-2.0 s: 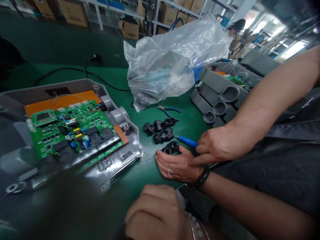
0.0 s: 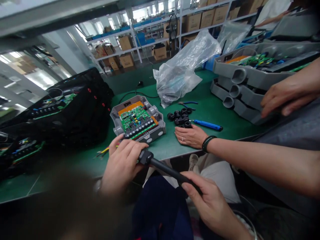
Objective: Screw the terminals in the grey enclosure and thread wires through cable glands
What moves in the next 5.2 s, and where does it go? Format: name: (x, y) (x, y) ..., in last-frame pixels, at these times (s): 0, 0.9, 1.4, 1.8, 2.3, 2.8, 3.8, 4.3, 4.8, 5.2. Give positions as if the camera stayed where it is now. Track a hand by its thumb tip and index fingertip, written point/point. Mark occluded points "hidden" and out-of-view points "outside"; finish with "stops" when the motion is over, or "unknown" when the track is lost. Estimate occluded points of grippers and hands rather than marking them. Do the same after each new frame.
black cable with coloured wires: (156, 164) (164, 157) (164, 157) (168, 163) (156, 149) (150, 174) (151, 196) (135, 178) (138, 164) (135, 158)
black cable gland: (145, 157) (154, 149) (155, 149) (159, 155) (172, 165) (171, 184) (162, 195) (150, 189) (136, 184) (138, 174)
left hand: (150, 158)/(149, 147) (163, 157)/(158, 143) (163, 156)/(158, 140) (160, 152)/(164, 140) (164, 175)/(151, 169) (170, 203)/(174, 175) (164, 211)/(149, 196) unknown
right hand: (183, 185)/(176, 181) (184, 182)/(177, 179) (185, 177)/(177, 180) (182, 179)/(176, 183) (176, 172)/(177, 183) (171, 214)/(168, 202) (151, 209)/(146, 205) (118, 199)/(120, 192) (129, 189)/(138, 187) (129, 190)/(141, 187)

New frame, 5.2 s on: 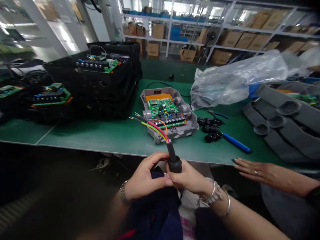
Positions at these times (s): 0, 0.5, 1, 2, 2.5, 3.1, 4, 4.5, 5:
black cable with coloured wires: (170, 147) (169, 162) (149, 187) (182, 196) (193, 167) (224, 167) (255, 166) (255, 168) (233, 179)
black cable gland: (175, 165) (175, 177) (169, 199) (137, 167) (124, 154) (160, 153) (199, 143) stops
left hand: (171, 185)/(171, 156) (185, 197)/(192, 177) (201, 211)/(189, 209) (105, 171)/(102, 180) (118, 146)/(133, 147) (173, 147)/(172, 142) (212, 144)/(209, 134) (200, 150)/(202, 148) unknown
right hand: (162, 177)/(171, 178) (169, 199)/(168, 186) (172, 216)/(160, 192) (196, 214)/(198, 236) (201, 187)/(202, 209) (229, 186)/(220, 200) (256, 180)/(246, 186) (255, 183)/(242, 185) (225, 147)/(212, 148)

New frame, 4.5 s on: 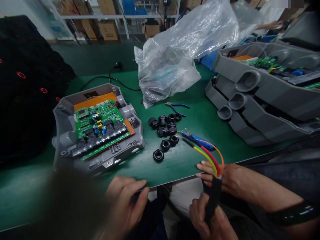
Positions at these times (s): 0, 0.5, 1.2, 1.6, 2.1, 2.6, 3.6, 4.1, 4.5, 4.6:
black cable with coloured wires: (217, 185) (183, 229) (159, 221) (149, 220) (158, 224) (156, 226) (163, 210) outside outside outside
right hand: (216, 216)/(200, 224) (181, 161)/(161, 173) (168, 158)/(145, 158) (168, 155)/(148, 153) (160, 160)/(152, 159) (161, 158)/(152, 158) (166, 131)/(167, 136) unknown

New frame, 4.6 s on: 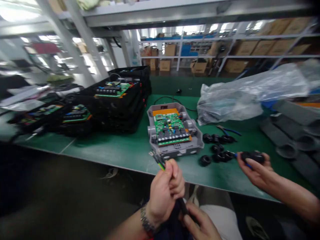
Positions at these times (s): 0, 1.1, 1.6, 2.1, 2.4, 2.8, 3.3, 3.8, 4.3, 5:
black cable with coloured wires: (181, 201) hidden hidden hidden hidden (171, 173) (173, 185) (174, 187) (176, 183) (179, 191)
black cable gland: hidden (226, 159) (226, 159) (226, 161) (228, 171) (214, 188) (202, 191) (198, 195) (196, 190) (195, 196)
left hand: (168, 161)/(173, 177) (181, 159)/(178, 157) unknown
right hand: (183, 214)/(180, 219) (227, 192)/(217, 187) (217, 186)/(208, 183) (221, 163)/(229, 158) (224, 171)/(229, 167) (219, 189)/(213, 181) (208, 193)/(201, 184) (207, 197)/(196, 194) (192, 200)/(202, 190) (205, 193)/(197, 205)

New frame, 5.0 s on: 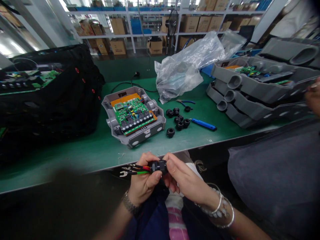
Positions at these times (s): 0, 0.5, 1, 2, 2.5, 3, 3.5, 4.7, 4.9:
black cable with coloured wires: (145, 169) (138, 164) (135, 159) (136, 161) (153, 163) (164, 158) (158, 162) (153, 166) (153, 169)
black cable gland: (158, 167) (153, 163) (151, 159) (154, 160) (126, 150) (130, 157) (133, 158) (131, 162) (130, 162)
black gland cap nut: (163, 166) (158, 163) (170, 151) (180, 143) stops
left hand: (159, 169)/(158, 162) (148, 158)/(152, 163) (144, 152)/(151, 160) (143, 153)/(157, 156) (108, 149)/(130, 144) (120, 153)/(133, 149) (125, 158)/(136, 151) (137, 161)/(141, 151) (137, 157)/(140, 154)
right hand: (165, 160)/(164, 173) (160, 172)/(156, 161) (167, 157)/(171, 145) (162, 172)/(170, 156) (156, 167)/(147, 165) (159, 162)/(155, 158) (158, 164)/(152, 159) (154, 167)/(147, 163) (155, 170)/(147, 164)

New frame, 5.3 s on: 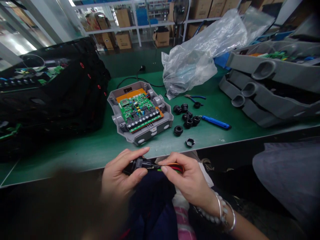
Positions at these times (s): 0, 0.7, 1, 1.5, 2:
black cable with coloured wires: (173, 166) (173, 167) (169, 166) (169, 165) (166, 165)
black cable gland: (139, 165) (143, 163) (145, 161) (144, 160) (150, 160)
left hand: (148, 167)/(148, 150) (148, 165)/(151, 150) (140, 163)/(148, 147) (137, 164)/(148, 147) (152, 164)/(153, 149)
right hand: (163, 168)/(159, 169) (163, 167)/(167, 173) (163, 166)/(167, 171) (162, 164)/(167, 171) (168, 165)/(168, 166)

